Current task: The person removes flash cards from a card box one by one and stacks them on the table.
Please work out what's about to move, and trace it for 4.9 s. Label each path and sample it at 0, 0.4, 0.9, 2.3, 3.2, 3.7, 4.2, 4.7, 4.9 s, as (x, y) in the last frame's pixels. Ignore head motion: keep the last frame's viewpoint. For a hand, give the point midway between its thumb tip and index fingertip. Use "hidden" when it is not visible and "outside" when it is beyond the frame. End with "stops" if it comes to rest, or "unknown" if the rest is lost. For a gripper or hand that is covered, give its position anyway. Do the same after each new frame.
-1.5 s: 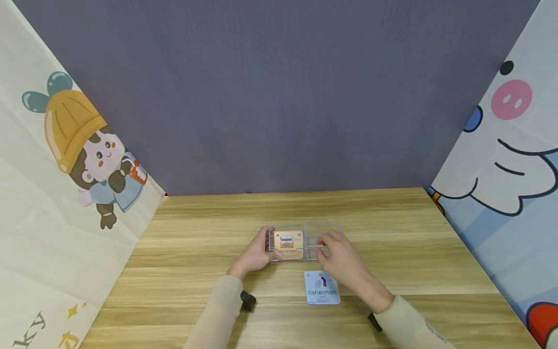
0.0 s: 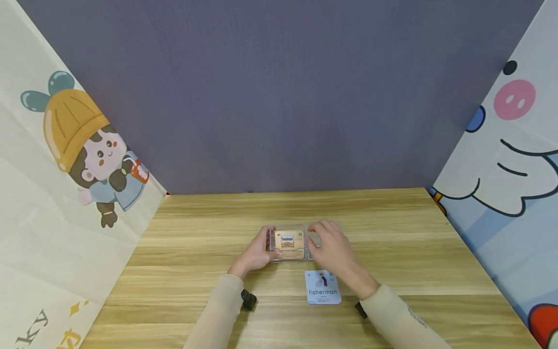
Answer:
right hand: (310, 237) (307, 235) (305, 233) (301, 235) (299, 237) (300, 238) (299, 236) (299, 232) (299, 231)

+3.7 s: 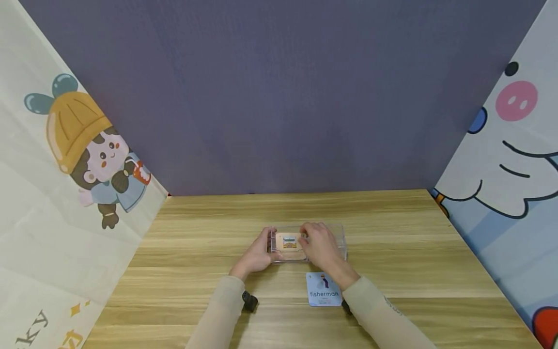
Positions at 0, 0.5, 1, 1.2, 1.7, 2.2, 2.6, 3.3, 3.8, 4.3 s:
right hand: (301, 239) (301, 237) (301, 234) (301, 232) (303, 229) (303, 227) (305, 227) stops

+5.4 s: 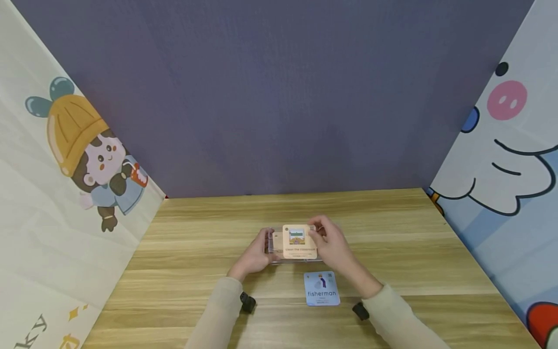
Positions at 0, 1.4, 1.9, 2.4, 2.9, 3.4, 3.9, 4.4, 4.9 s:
orange flash card with classroom picture: (299, 241) (308, 246) (311, 250) (313, 253) (318, 257) (321, 262) (321, 266) (321, 273) (320, 274)
right hand: (311, 230) (322, 235) (324, 238) (326, 242) (330, 246) (333, 250) (333, 255) (333, 262) (332, 264)

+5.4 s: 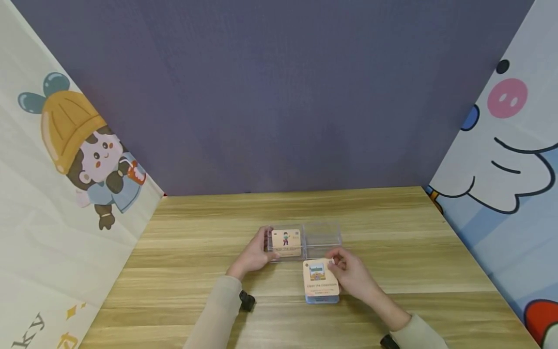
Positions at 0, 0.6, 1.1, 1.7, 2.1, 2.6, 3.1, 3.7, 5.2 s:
right hand: (331, 265) (330, 269) (329, 271) (329, 273) (330, 275) (330, 275) (330, 268) (325, 255) (311, 238)

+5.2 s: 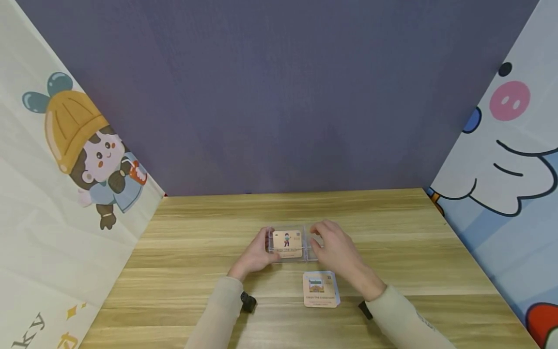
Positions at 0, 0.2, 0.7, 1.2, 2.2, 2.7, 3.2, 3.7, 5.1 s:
right hand: (313, 239) (311, 238) (308, 237) (305, 236) (299, 235) (298, 235) stops

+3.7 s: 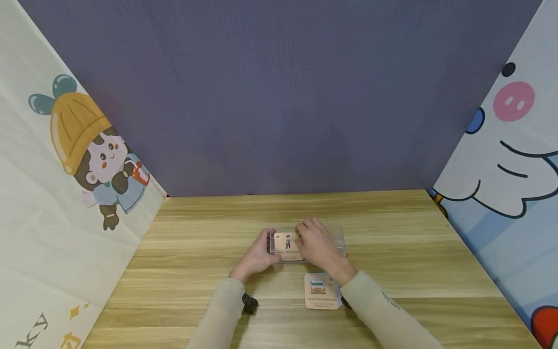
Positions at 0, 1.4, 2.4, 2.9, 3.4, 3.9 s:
orange flash card with guitar player picture: (289, 246) (291, 246) (292, 236) (292, 235) (295, 236) (297, 235)
right hand: (299, 240) (298, 240) (300, 231) (301, 227) (304, 227) (306, 226)

